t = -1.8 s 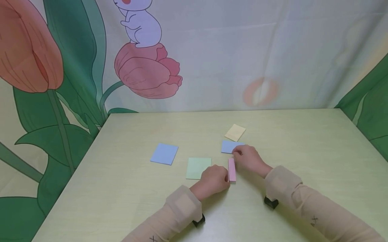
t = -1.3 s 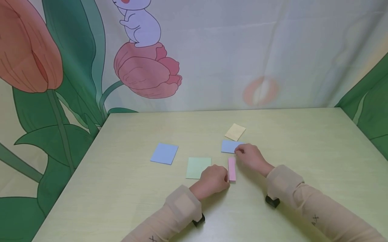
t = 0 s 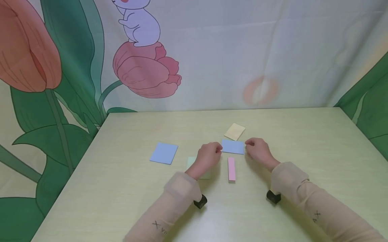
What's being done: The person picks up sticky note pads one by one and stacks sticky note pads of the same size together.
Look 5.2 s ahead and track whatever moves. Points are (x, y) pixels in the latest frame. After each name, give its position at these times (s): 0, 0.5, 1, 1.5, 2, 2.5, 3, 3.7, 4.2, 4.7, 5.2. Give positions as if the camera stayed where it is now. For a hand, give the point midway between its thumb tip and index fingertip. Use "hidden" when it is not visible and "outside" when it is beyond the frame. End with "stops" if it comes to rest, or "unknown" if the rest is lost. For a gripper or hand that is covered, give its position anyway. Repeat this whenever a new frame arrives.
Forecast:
blue rectangular sticky note pad: (233, 147) (233, 147) (234, 147) (236, 148) (239, 151) (241, 153) (243, 152) (242, 151) (242, 152) (245, 153) (250, 158)
left hand: (213, 148) (213, 145) (214, 146) (216, 147) (219, 149) (220, 148) (230, 148) (237, 156) (237, 155) (242, 160) (244, 164)
right hand: (237, 142) (236, 142) (235, 142) (238, 143) (240, 147) (242, 149) (240, 141) (238, 141) (238, 142) (241, 144) (244, 148)

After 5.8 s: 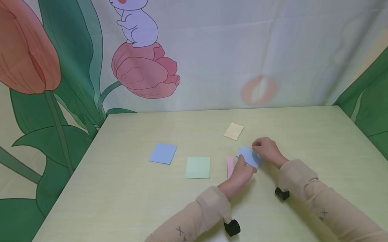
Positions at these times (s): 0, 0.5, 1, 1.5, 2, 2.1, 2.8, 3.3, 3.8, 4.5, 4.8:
blue rectangular sticky note pad: (250, 157) (252, 157) (254, 159) (256, 161) (255, 162) (255, 161) (255, 164) (255, 167) stops
left hand: (241, 158) (239, 157) (243, 158) (243, 160) (241, 158) (241, 158) (242, 160) (244, 164) (244, 165) (241, 167) (241, 167)
right hand: (243, 144) (244, 145) (247, 148) (249, 150) (249, 150) (249, 150) (249, 153) (248, 155) (247, 157) (249, 160) (248, 161)

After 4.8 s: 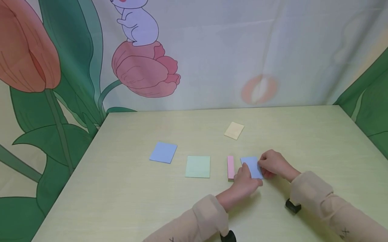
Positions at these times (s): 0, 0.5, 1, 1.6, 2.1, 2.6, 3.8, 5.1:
left hand: (241, 167) (242, 166) (243, 166) (236, 156) (231, 147) (224, 141) (218, 137) (215, 136)
right hand: (248, 161) (248, 161) (248, 158) (246, 154) (244, 148) (240, 140) (236, 136) (231, 132)

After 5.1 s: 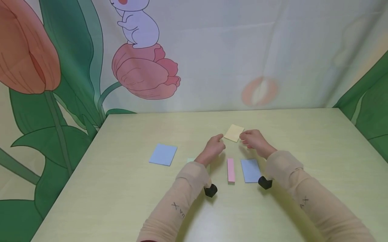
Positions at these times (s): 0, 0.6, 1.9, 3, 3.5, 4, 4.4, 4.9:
yellow rectangular sticky note pad: (234, 133) (233, 133) (233, 134) (233, 138) (232, 139) (232, 140) (233, 140) (234, 143)
left hand: (215, 138) (216, 136) (219, 141) (222, 144) (221, 141) (213, 138) (215, 140) (215, 141)
right hand: (231, 134) (231, 134) (231, 135) (233, 136) (234, 135) (239, 136) stops

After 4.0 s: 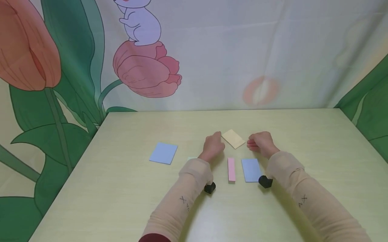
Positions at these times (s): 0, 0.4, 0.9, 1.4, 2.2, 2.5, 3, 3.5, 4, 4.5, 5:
yellow rectangular sticky note pad: (233, 139) (234, 140) (235, 142) (235, 144) stops
left hand: (214, 137) (216, 140) (216, 141) (214, 146) stops
right hand: (240, 135) (239, 135) (239, 135) (239, 135) (237, 135) (238, 139) (237, 144) (237, 144) (236, 144) (233, 141) (232, 145)

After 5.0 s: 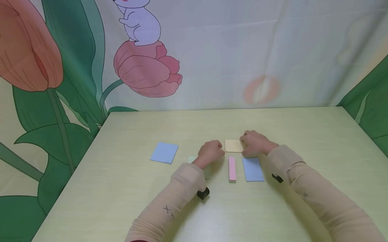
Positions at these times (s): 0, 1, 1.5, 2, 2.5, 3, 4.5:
yellow rectangular sticky note pad: (236, 146) (239, 142) (246, 143) (249, 146) (252, 151) (255, 158) (256, 170)
left hand: (214, 147) (212, 146) (212, 146) (215, 148) (222, 152) (229, 154) (239, 157)
right hand: (233, 144) (236, 142) (242, 143) (244, 146) (247, 149) (249, 154) (249, 159)

